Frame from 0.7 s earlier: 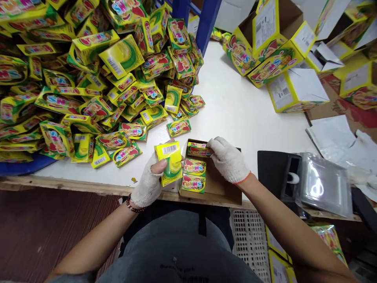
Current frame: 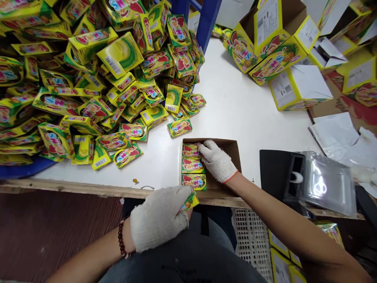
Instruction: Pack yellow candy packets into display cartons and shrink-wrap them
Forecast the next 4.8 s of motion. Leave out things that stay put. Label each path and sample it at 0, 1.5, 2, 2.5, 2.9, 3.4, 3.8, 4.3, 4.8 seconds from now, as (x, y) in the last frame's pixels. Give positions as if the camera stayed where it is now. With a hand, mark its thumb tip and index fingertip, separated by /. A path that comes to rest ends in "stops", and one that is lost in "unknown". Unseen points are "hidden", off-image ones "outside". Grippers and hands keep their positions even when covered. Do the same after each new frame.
yellow candy packet: (191, 149) hidden (186, 156) stops
yellow candy packet: (188, 203) (193, 166) (213, 175) (209, 191) stops
yellow candy packet: (114, 141) (114, 141) (114, 141) (114, 141) (121, 145) (201, 182) (208, 171) stops
yellow candy packet: (128, 155) (128, 155) (128, 155) (128, 155) (128, 155) (128, 155) (133, 155) (181, 167) (213, 148)
left hand: (188, 206)/(190, 203) (196, 150)/(204, 152) (202, 179)/(198, 189) (183, 200)/(182, 200) (124, 147)/(123, 143) (186, 167)/(186, 148) (131, 166)/(129, 155) (163, 172)/(175, 154) (210, 159)/(204, 150)
right hand: (202, 154)/(195, 148) (208, 166)/(204, 151) (223, 173)/(216, 174) (207, 183)/(205, 180) (199, 174)/(197, 177) (212, 170)/(209, 171) (214, 171)/(212, 171) (199, 159)/(197, 156) (218, 154)/(218, 146)

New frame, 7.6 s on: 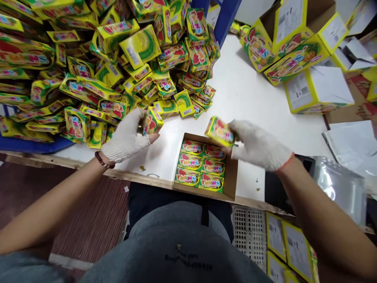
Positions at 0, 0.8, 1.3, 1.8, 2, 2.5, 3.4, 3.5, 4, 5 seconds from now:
yellow candy packet: (153, 122) (188, 177) stops
yellow candy packet: (220, 131) (205, 163) (187, 163) (187, 159) stops
yellow candy packet: (143, 120) (143, 120) (147, 118) (187, 137) (198, 145) (194, 147) (188, 146) stops
yellow candy packet: (184, 104) (184, 104) (184, 104) (184, 104) (184, 104) (184, 104) (184, 104) (184, 104) (178, 104) (211, 140)
left hand: (159, 135)/(155, 120) (189, 159)/(189, 161) (148, 130)/(149, 124) (186, 138)/(173, 115) (184, 130)/(184, 123) (189, 156)/(188, 155) (194, 164)/(189, 151) (192, 162)/(186, 155) (166, 111)/(168, 110) (186, 174)/(191, 172)
right hand: (221, 148)/(222, 137) (212, 171)/(206, 167) (199, 170)/(193, 156) (191, 154)/(189, 136) (208, 149)/(199, 145) (199, 148)/(197, 145) (201, 154)/(192, 148) (203, 161)/(192, 150) (179, 110)/(176, 95) (225, 135)/(216, 136)

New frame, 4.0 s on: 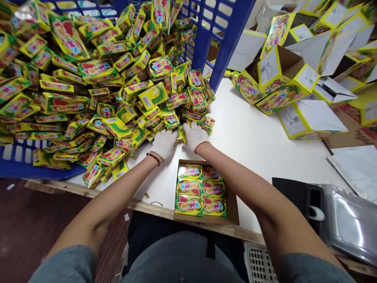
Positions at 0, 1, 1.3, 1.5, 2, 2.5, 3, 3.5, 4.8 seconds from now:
yellow candy packet: hidden (195, 198) (202, 190) (201, 188) (207, 184) (226, 175) (214, 192) (219, 193) (219, 193)
yellow candy packet: (184, 134) (216, 169) (215, 183) (214, 189) (212, 209) (219, 210) stops
yellow candy packet: hidden (198, 140) (198, 140) (198, 140) (198, 140) (198, 140) (198, 140) (203, 137) (228, 177)
left hand: (173, 140)/(175, 138) (192, 203)/(197, 200) (191, 194)/(197, 193) (194, 184)/(196, 182) (202, 179)/(201, 181) (215, 174)/(217, 163) (200, 179)/(195, 181) (198, 142)/(199, 133) (223, 179)/(225, 175)
right hand: (185, 139)/(183, 127) (228, 164)/(220, 164) unknown

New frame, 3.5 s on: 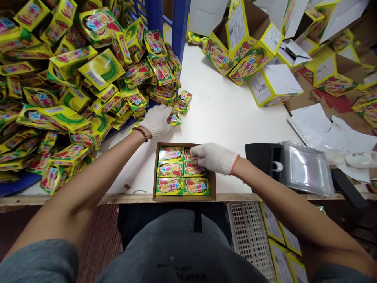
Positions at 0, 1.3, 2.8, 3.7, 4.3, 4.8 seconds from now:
yellow candy packet: (174, 119) (203, 154) (204, 154) (198, 155) stops
yellow candy packet: (142, 129) (142, 129) (142, 129) (142, 129) (142, 129) (144, 137)
yellow candy packet: (184, 97) (184, 97) (184, 97) (184, 97) (183, 97) (198, 108)
left hand: (170, 124)/(171, 115) (200, 156)/(202, 153) (201, 158)/(202, 154) (203, 190)/(210, 171) (174, 139)/(176, 140) unknown
right hand: (199, 158)/(196, 160) (198, 192)/(192, 187) (200, 181)/(198, 180) (220, 179)/(220, 184) (180, 96)/(191, 91) (199, 112)/(199, 112)

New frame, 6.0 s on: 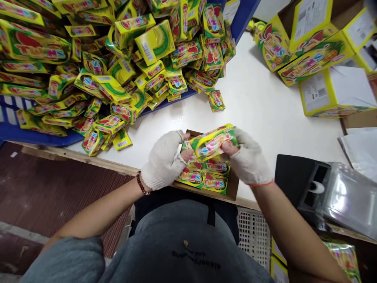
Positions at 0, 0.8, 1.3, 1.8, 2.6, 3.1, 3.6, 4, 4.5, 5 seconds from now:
yellow candy packet: (214, 142) (191, 159) (187, 156) stops
yellow candy packet: (121, 140) (121, 142) (159, 142) (196, 141) (187, 142) (190, 141) (193, 139) stops
yellow candy packet: (109, 124) (109, 124) (109, 124) (109, 124) (122, 131) (178, 137) (226, 179) (218, 185) (221, 181) (221, 181)
yellow candy packet: (124, 112) (124, 112) (124, 112) (124, 112) (124, 112) (124, 112) (124, 112) (130, 120) (146, 122) (200, 151)
left hand: (195, 152)/(193, 144) (134, 145)/(124, 143) (138, 140)/(148, 144) (200, 177)/(193, 170) (125, 139)/(125, 134) (172, 142)/(165, 136) (194, 163)/(211, 157) (155, 138)/(153, 131) (157, 133)/(143, 118) (204, 165)/(198, 140)
right hand: (220, 143)/(218, 138) (201, 158)/(198, 161) (200, 156)/(197, 158) (209, 143)/(199, 138) (199, 154)/(186, 144) (196, 153)/(186, 145) (217, 170)/(218, 170) (216, 176)/(212, 175) (216, 170)/(212, 169) (214, 179)/(207, 172)

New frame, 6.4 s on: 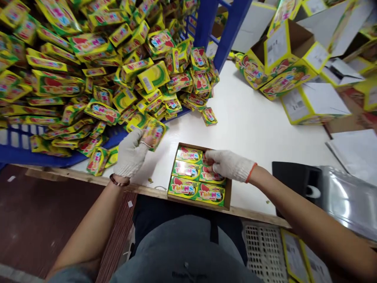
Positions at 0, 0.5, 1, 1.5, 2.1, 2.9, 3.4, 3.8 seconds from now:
yellow candy packet: (209, 116) (209, 116) (209, 116) (209, 116) (207, 114) (193, 189) stops
yellow candy packet: (153, 134) (236, 145) (218, 156) hidden hidden (223, 161) stops
yellow candy packet: hidden hidden hidden hidden hidden (155, 118) (205, 163) (193, 170)
left hand: (167, 139)/(167, 134) (217, 172)/(218, 170) (212, 194)/(217, 190) (222, 175)/(228, 166) (234, 180)/(233, 164) (150, 126)/(142, 119) (185, 157)/(182, 150) (146, 129)/(138, 125)
right hand: (211, 166)/(204, 161) (243, 145)/(241, 144) (225, 156)/(218, 155) (231, 138)/(220, 137) (209, 126)/(211, 117) (209, 193)/(201, 197) (206, 163)/(200, 149) (192, 163)/(194, 170)

